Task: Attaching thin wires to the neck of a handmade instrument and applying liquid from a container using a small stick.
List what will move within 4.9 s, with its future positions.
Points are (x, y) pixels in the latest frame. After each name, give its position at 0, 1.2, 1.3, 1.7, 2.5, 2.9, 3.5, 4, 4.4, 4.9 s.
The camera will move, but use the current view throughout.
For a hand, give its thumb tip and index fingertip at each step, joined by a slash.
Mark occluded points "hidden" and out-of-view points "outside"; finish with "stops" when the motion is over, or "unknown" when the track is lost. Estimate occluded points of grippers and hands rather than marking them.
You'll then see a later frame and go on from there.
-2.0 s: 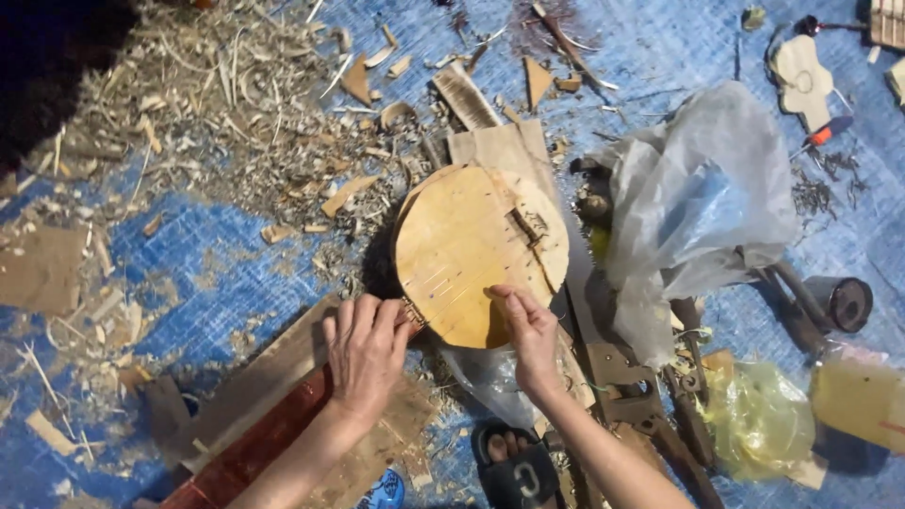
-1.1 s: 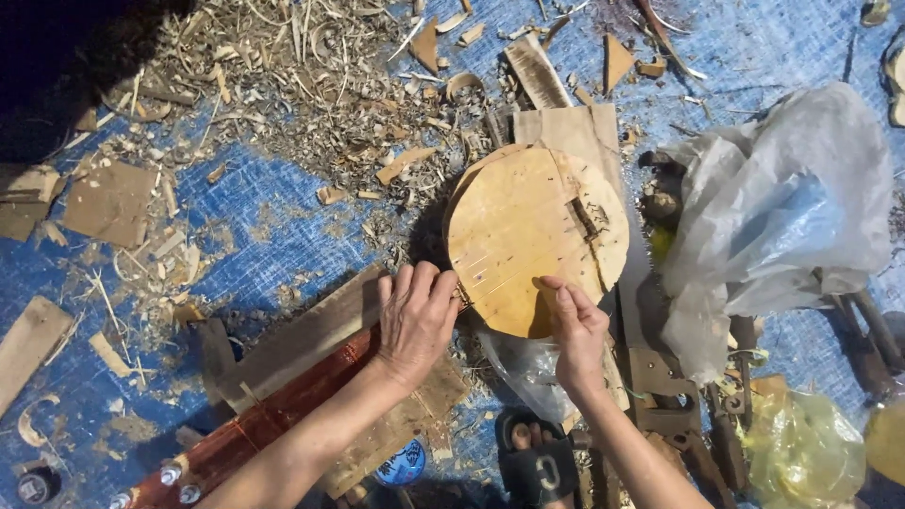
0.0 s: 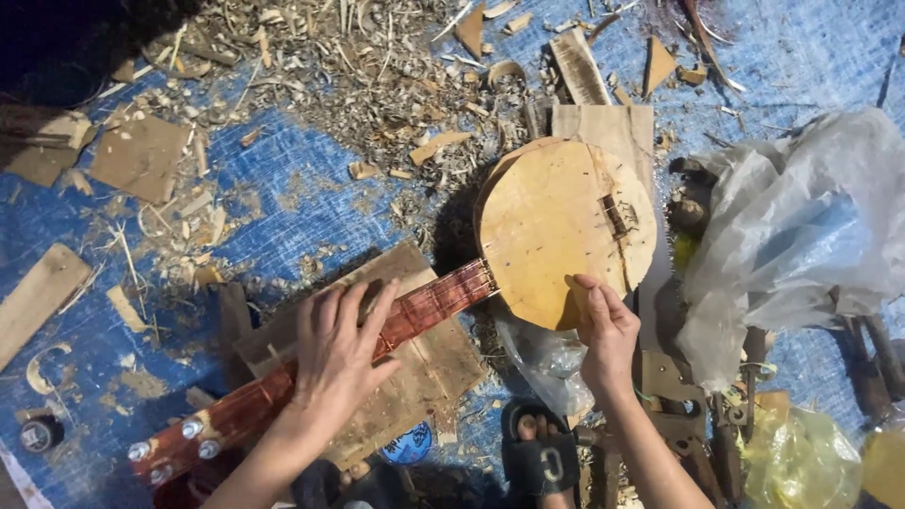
handmade round-bodied string instrument with red neck: (506, 266) (465, 290) stops
left hand: (407, 362)/(387, 277) (337, 379)/(321, 321) (334, 384)/(324, 322) (363, 387)/(336, 319) (452, 320)/(451, 309) (448, 319)/(447, 319) (447, 307)/(445, 313) (443, 305)/(443, 302) (443, 296)/(440, 305) (442, 308)/(445, 300)
right hand: (594, 288)/(577, 279) (549, 328)/(532, 315) (550, 328)/(533, 315) (550, 323)/(531, 310) (523, 330)/(507, 316) (515, 334)/(500, 318) (517, 335)/(499, 321) stops

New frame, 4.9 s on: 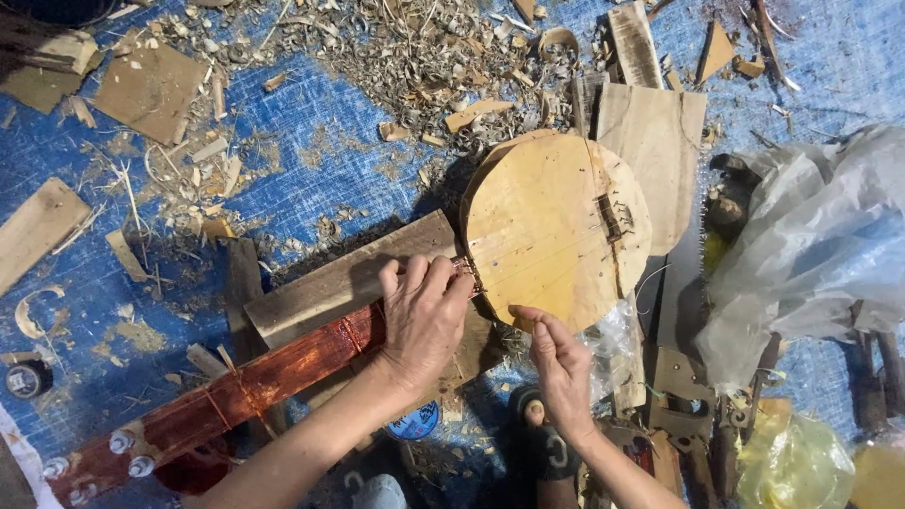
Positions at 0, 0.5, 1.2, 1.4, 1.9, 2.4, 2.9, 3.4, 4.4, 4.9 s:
left hand: (460, 287)/(465, 279) (466, 285)/(464, 287) (459, 297)/(465, 289) (484, 309)/(482, 305) (507, 325)/(502, 325) (495, 310)/(504, 315) (456, 298)/(456, 299) (449, 304)/(454, 291) (448, 320)/(449, 322) (446, 309)/(448, 316)
right hand: (534, 327)/(516, 310) (534, 328)/(516, 310) (531, 330)/(514, 313) (524, 334)/(507, 316) (501, 353)/(488, 356) (467, 380)/(458, 392) (441, 406)/(440, 381) (441, 414)/(432, 405) (447, 410)/(442, 407) (489, 325)/(483, 282)

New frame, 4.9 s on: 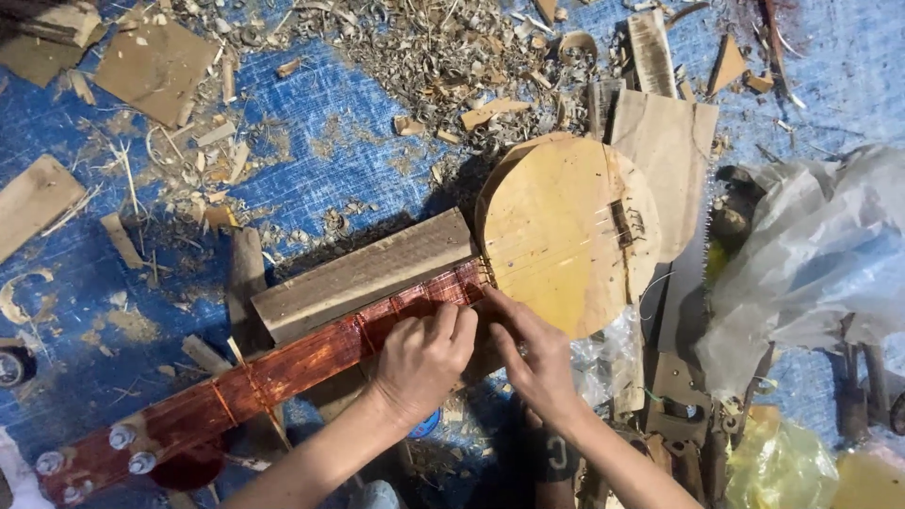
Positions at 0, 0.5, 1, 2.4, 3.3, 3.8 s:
left hand: (450, 313)/(452, 320) (491, 354)/(468, 343) (467, 296)/(468, 295) (461, 274)/(463, 274) (465, 264)/(461, 275) (466, 265)/(463, 279)
right hand: (493, 329)/(489, 287) (487, 344)/(484, 346) (480, 348)/(480, 348) stops

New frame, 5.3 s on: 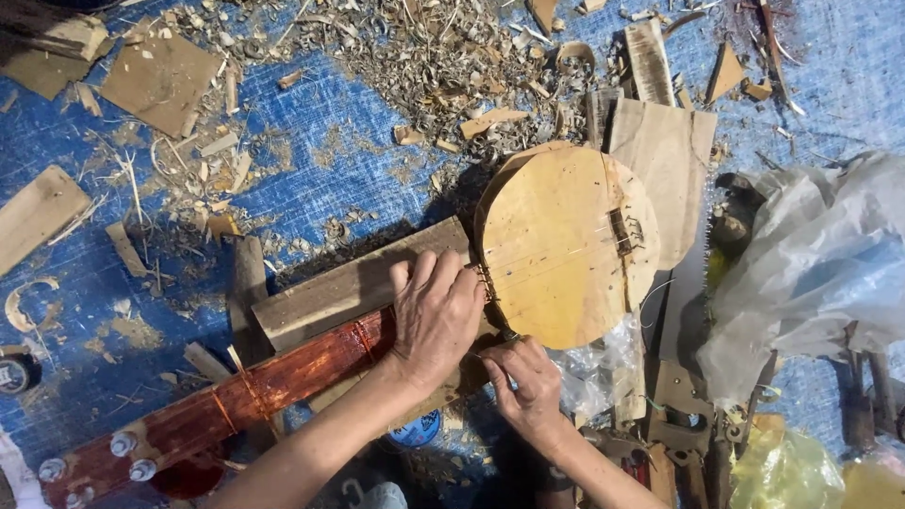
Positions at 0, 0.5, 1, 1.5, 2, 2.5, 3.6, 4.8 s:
left hand: (478, 278)/(471, 282) (478, 275)/(470, 283) (479, 282)/(472, 278) (539, 270)/(541, 277) (579, 252)/(584, 246) (588, 247)/(597, 244) (585, 182)/(605, 185) (477, 294)/(470, 295)
right hand: (483, 358)/(483, 357) (483, 357)/(485, 358) (488, 358)/(488, 360) (494, 364)/(488, 361) (501, 367)/(499, 366) (502, 365)/(498, 361) (500, 364)/(501, 371) (489, 367)/(490, 369)

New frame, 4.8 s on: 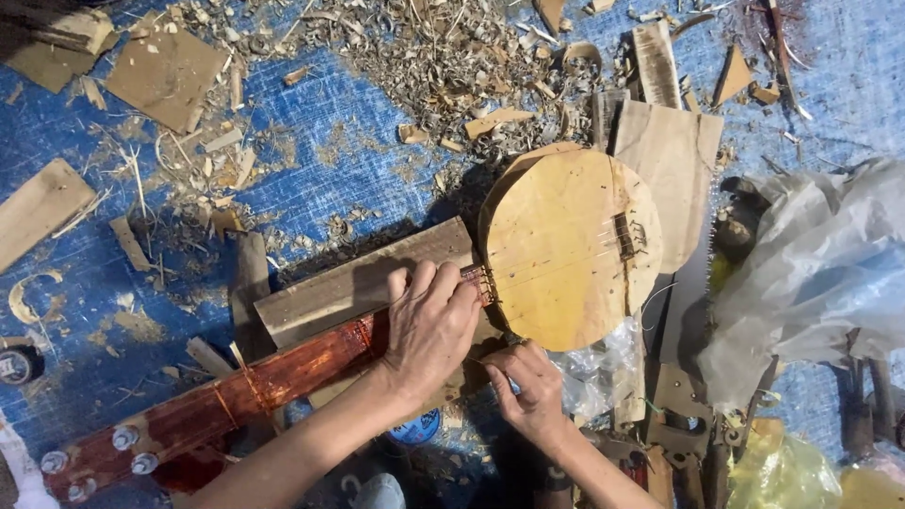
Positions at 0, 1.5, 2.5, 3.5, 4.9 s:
handmade round-bodied string instrument with red neck: (508, 277) (486, 265) stops
left hand: (474, 292)/(468, 293) (504, 351)/(511, 357) (465, 319)/(473, 300) (336, 391)/(333, 392) (223, 423)/(224, 423)
right hand: (485, 365)/(486, 366) (469, 406)/(464, 402) (460, 419)/(446, 412) (467, 341)/(449, 326) (384, 444)/(360, 413)

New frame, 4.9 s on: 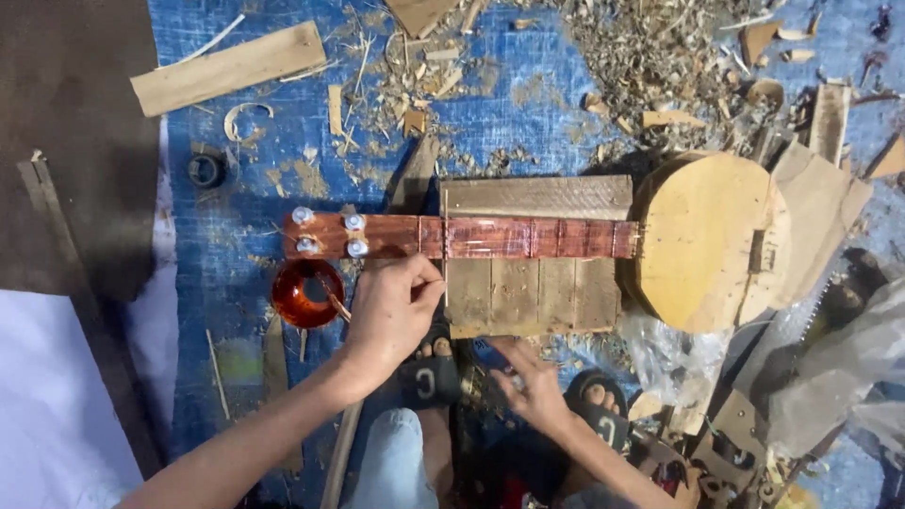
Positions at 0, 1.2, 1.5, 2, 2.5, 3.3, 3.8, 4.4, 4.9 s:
handmade round-bodied string instrument with red neck: (651, 240) (651, 240) (651, 240) (651, 240) (651, 240) (676, 239) (683, 239) (708, 247) (721, 260)
left hand: (433, 287)/(437, 286) (441, 292)/(444, 293) (435, 277)/(439, 278) (417, 278)/(421, 284) (395, 272)/(389, 274) (360, 248)/(355, 257) (344, 233)/(344, 226) (385, 254)/(382, 256) (406, 264)/(402, 264)
right hand: (496, 375)/(488, 339) (563, 374)/(548, 373) (518, 404)/(521, 414) (520, 395)/(520, 397) (754, 322)/(747, 331) (803, 321)/(803, 312) (811, 324)/(808, 316) (852, 317)/(839, 296) (846, 319)/(835, 310)

